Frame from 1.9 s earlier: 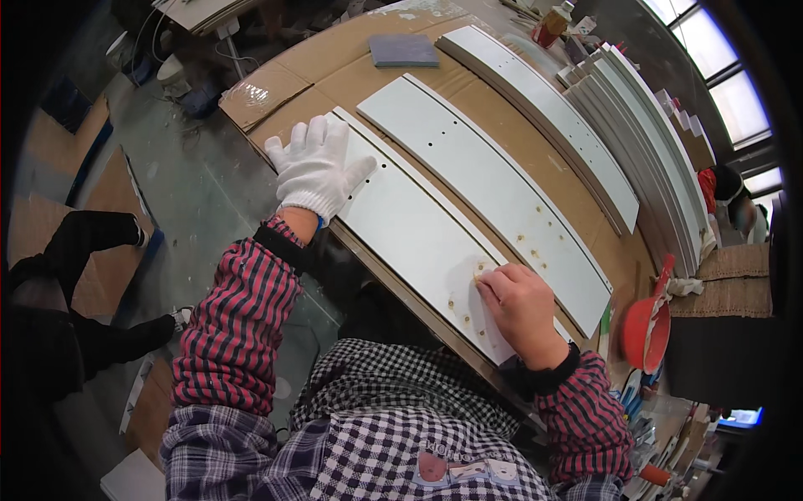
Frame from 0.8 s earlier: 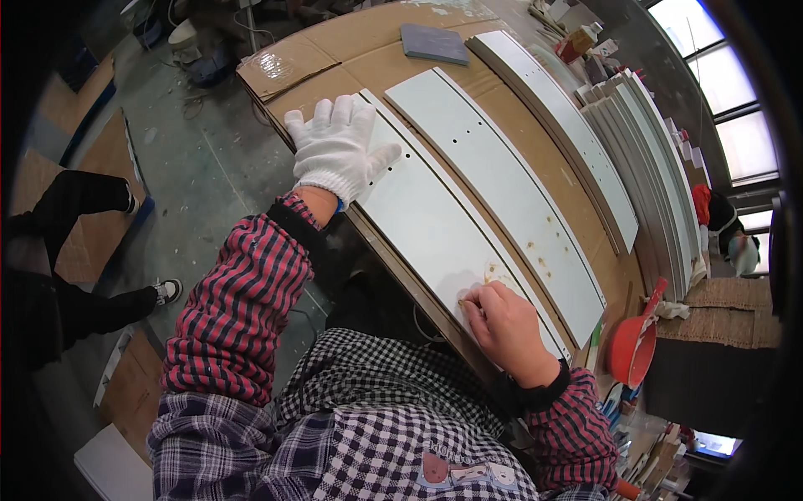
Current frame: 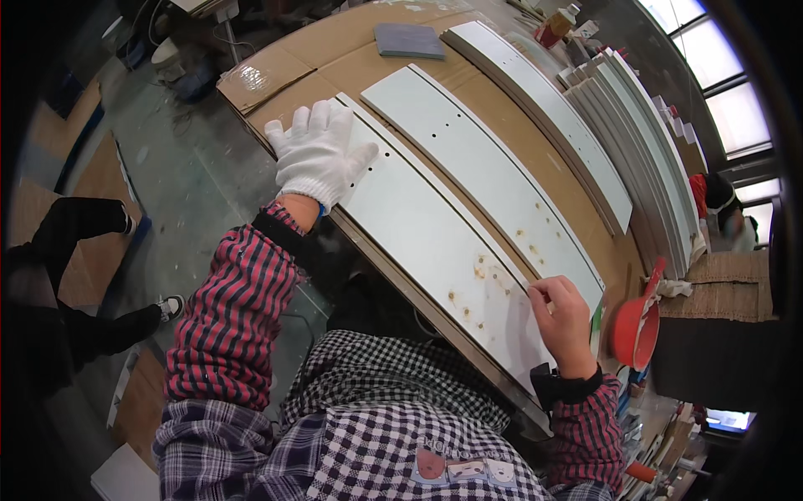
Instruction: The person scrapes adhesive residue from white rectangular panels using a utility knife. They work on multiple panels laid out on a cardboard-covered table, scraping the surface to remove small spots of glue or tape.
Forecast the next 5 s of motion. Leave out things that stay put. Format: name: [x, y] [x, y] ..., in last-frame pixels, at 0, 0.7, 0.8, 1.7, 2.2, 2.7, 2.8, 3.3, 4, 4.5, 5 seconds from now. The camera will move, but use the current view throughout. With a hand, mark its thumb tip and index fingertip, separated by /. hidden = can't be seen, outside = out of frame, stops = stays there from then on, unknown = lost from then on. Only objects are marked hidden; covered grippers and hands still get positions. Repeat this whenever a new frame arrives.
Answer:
green-handled scraper knife: [597, 323] [597, 323] [597, 323] [597, 323] [597, 323] [597, 323] [597, 323] [587, 326] [611, 347] [513, 329] [515, 335]
left hand: [365, 146]/[344, 115] [355, 143]/[339, 113] [357, 143]/[340, 114] [356, 142]/[338, 111] [355, 142]/[338, 111] [352, 142]/[336, 113] [351, 143]/[335, 113] [340, 138]/[329, 107] [356, 140]/[345, 113] [374, 149]/[370, 122] [413, 175]/[412, 163]
right hand: [530, 294]/[533, 288] [494, 292]/[482, 278] [491, 290]/[476, 273] [499, 309]/[504, 308] [484, 327]/[485, 324] [513, 352]/[509, 341] [555, 349]/[557, 337] [578, 354]/[589, 350] [590, 380]/[608, 351] [515, 378]/[522, 349] [515, 383]/[522, 353]

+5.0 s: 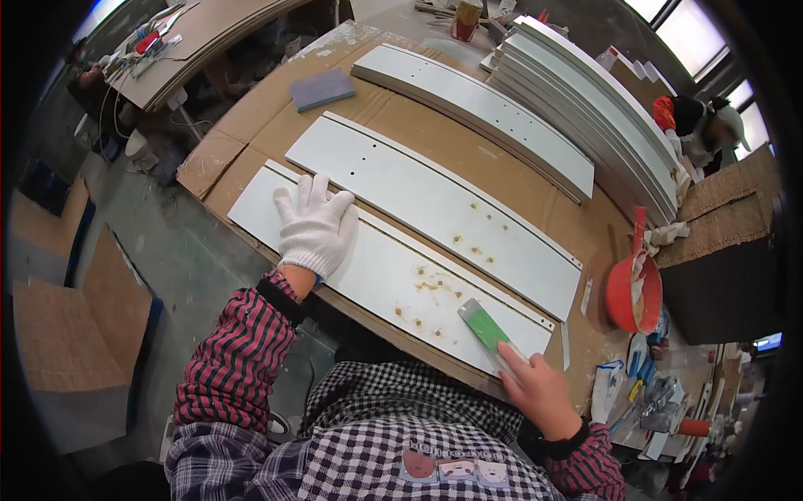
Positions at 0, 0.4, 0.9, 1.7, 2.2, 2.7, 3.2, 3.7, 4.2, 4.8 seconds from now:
green-handled scraper knife: [488, 333] [485, 333] [482, 318] [476, 317] [477, 321] [476, 321] [473, 317] [473, 303] [472, 298] [467, 292]
left hand: [351, 213]/[349, 202] [355, 214]/[349, 204] [355, 215]/[353, 207] [363, 258]/[362, 234] [350, 310]/[363, 247] [334, 294]/[355, 268] stops
right hand: [504, 380]/[502, 349] [495, 374]/[494, 342] [491, 368]/[493, 333] [479, 362]/[486, 328] [471, 356]/[481, 324] [469, 364]/[481, 329] [469, 349]/[481, 316] [465, 350]/[479, 317] [464, 347]/[479, 314] [458, 336]/[474, 304]

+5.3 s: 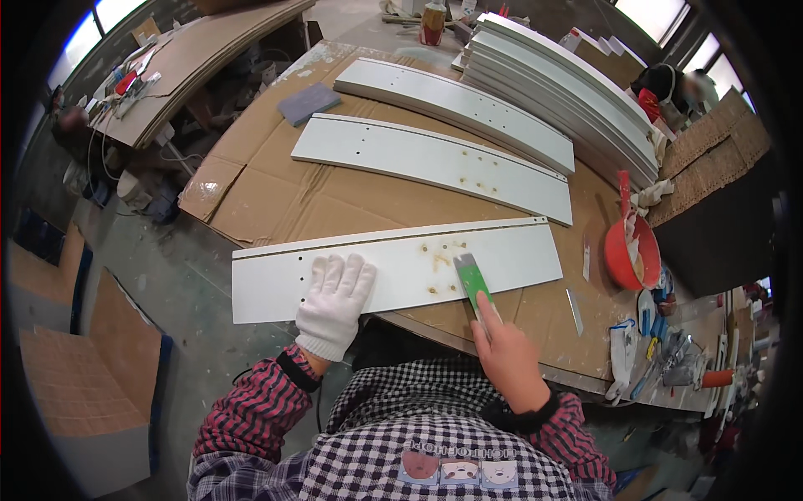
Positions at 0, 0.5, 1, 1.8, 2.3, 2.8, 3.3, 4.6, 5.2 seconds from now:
white grooved panel with glue spots: [400, 268] [401, 268] [400, 270] [405, 266] [397, 271] [407, 262] [407, 262] [410, 261] [419, 323]
green-handled scraper knife: [474, 284] [480, 273] [494, 295] [589, 285] [588, 287] [588, 287] [588, 287] [590, 279] [500, 313]
loose silver knife blade: [575, 312] [575, 312] [575, 312] [575, 312] [576, 291] [514, 247] [567, 275] stops
left hand: [351, 299]/[366, 270] [349, 297]/[364, 268] [350, 298]/[363, 269] [345, 295]/[358, 269] [350, 301]/[361, 273] [363, 244]/[384, 244] [399, 333]/[407, 329] [312, 291]/[275, 241] [277, 392]/[264, 371]
right hand: [473, 329]/[483, 294] [481, 315]/[488, 283] [497, 326]/[502, 292] [598, 309]/[603, 299] [579, 306]/[583, 307] [506, 255]/[505, 253] [609, 338]/[620, 332] [584, 306]/[594, 306] [494, 353]/[505, 309]

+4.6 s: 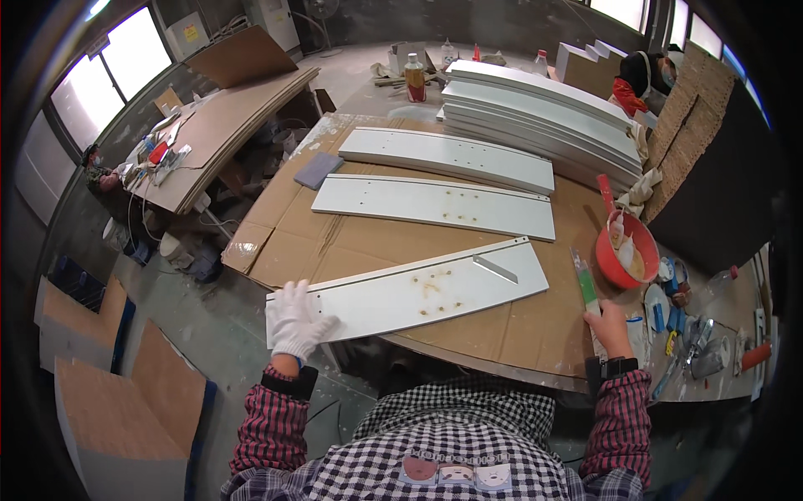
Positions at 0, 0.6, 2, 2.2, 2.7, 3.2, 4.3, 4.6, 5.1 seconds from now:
white grooved panel with glue spots: [412, 296] [425, 348] [451, 347] [452, 350] [448, 349] [451, 352] stops
green-handled scraper knife: [587, 287] [483, 328] [492, 334] [494, 335] [491, 334] [507, 343] [493, 352] [481, 340] [478, 355]
left hand: [329, 325]/[297, 287] [301, 411]/[292, 396] [413, 369]/[401, 363] [414, 371]/[401, 364] [411, 371]/[400, 366] [419, 362]/[403, 371] stops
right hand: [586, 315]/[598, 312] [485, 365]/[492, 325] [497, 370]/[495, 339] [498, 373]/[496, 343] [499, 367]/[493, 337] [512, 371]/[504, 343] [499, 377]/[491, 350] [492, 373]/[484, 344] [492, 391]/[483, 360]

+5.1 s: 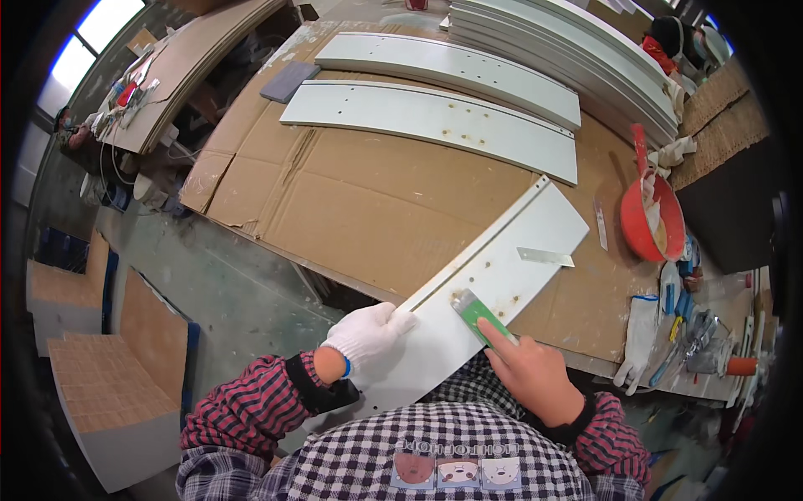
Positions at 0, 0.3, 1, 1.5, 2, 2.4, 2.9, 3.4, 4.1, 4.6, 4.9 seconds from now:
green-handled scraper knife: [482, 319] [473, 318] [477, 324] [511, 357] [522, 335] [517, 325] [527, 310] [516, 323] [520, 313] [518, 324] [520, 324]
right hand: [493, 361]/[486, 324] [483, 357]/[475, 321] [483, 359]/[477, 326] [512, 395]/[513, 362] [519, 373]/[527, 339] [512, 363]/[521, 329] [516, 350]/[527, 314] [512, 361]/[520, 326] [514, 353]/[523, 317] [513, 356]/[522, 319] [519, 364]/[524, 328]

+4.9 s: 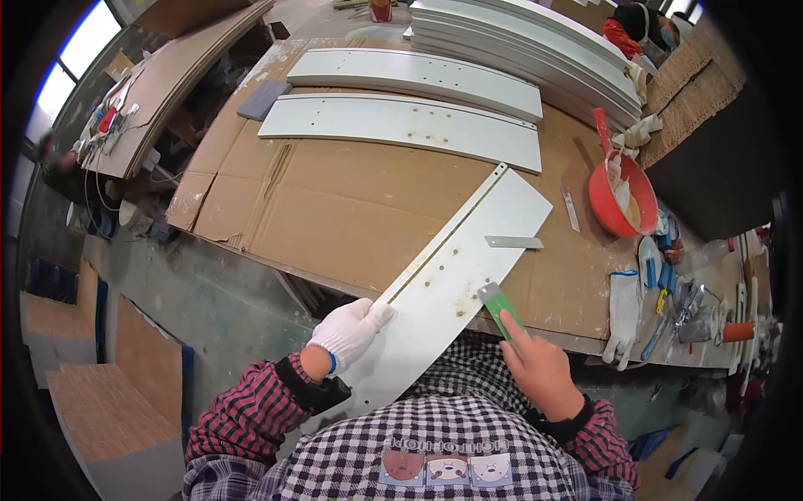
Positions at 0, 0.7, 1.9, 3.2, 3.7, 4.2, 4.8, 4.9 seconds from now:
white grooved panel with glue spots: [433, 297] [432, 293] [433, 296] [443, 309] stops
green-handled scraper knife: [501, 311] [487, 315] [486, 310] [495, 342] [499, 357] [535, 367] [589, 374] [630, 367]
left hand: [390, 309]/[374, 323] [390, 308]/[373, 321] [390, 311]/[374, 320] [402, 317]/[386, 329] stops
right hand: [504, 349]/[505, 314] [491, 351]/[489, 317] [495, 349]/[491, 312] [500, 380]/[497, 344] [504, 389]/[500, 357] [534, 397]/[545, 369] [599, 390]/[604, 393] [621, 380]/[620, 375]

